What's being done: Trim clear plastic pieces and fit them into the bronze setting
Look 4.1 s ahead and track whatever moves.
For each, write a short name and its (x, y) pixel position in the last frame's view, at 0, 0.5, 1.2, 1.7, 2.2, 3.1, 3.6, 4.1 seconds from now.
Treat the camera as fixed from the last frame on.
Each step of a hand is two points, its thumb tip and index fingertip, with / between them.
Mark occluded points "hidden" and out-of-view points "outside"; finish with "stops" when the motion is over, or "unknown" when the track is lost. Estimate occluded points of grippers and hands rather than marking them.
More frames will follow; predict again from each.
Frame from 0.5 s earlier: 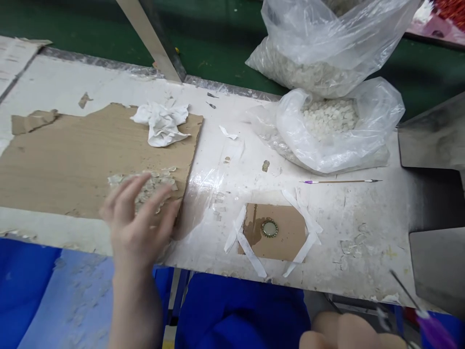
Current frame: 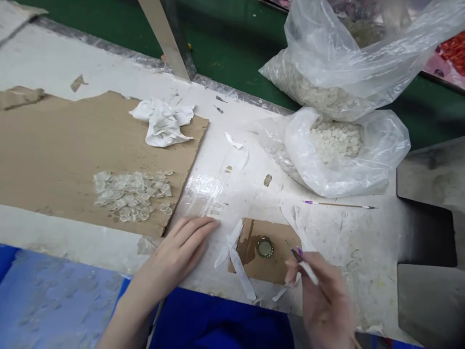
purple-tipped hand tool: (309, 271) (285, 274) (290, 281) (293, 288) (288, 285) (278, 287) (301, 277) (293, 291)
clear plastic piece: hidden (221, 233) (252, 269) (265, 278) (260, 276) (257, 279) (252, 278) (253, 283)
left hand: (203, 233)/(222, 225) (209, 246)/(225, 242) (251, 265)/(257, 273) (258, 275)/(259, 283) (259, 276)/(254, 282) (248, 279)/(246, 289) (249, 276)/(236, 277) (253, 281)/(240, 282)
right hand: (362, 300)/(314, 261) (278, 267)/(266, 264) (278, 263)/(265, 260) (292, 297)/(276, 288) (287, 292)/(270, 285) (279, 294)/(260, 293) (286, 265)/(270, 262) (299, 301)/(276, 294)

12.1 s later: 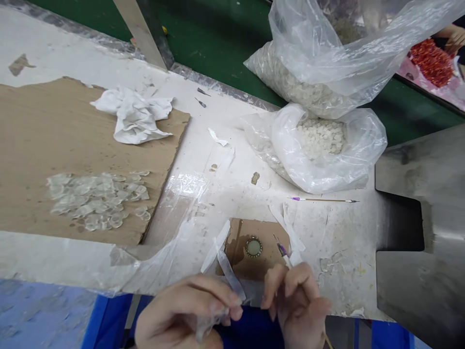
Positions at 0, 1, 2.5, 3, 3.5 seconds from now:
purple-tipped hand tool: hidden (286, 279) hidden hidden (308, 303)
clear plastic piece: (209, 321) (220, 274) (239, 302) stops
left hand: outside/(229, 313) (227, 281)/(218, 269) (248, 335)/(243, 294) (252, 346)/(244, 298) (251, 334)/(244, 290)

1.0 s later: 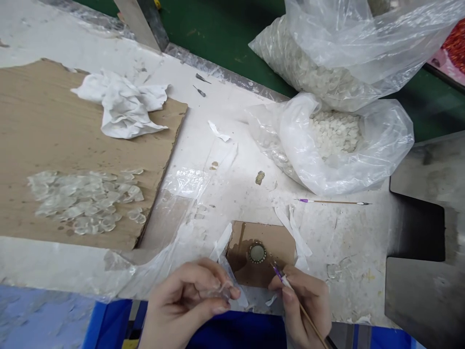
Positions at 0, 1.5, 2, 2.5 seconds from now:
purple-tipped hand tool: (294, 296) hidden hidden (323, 338)
clear plastic piece: (220, 292) (241, 330) (241, 333) (242, 337)
left hand: (228, 298)/(217, 289) outside/(246, 322) outside/(247, 325) outside/(247, 322)

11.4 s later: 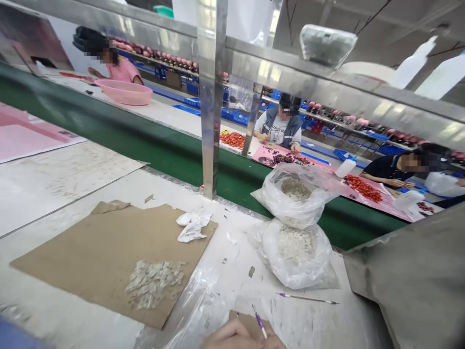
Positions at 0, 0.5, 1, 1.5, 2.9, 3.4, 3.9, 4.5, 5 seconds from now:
purple-tipped hand tool: hidden (262, 337) outside outside outside outside outside outside outside
clear plastic piece: hidden hidden (200, 296) (202, 308) outside outside outside (232, 348) outside

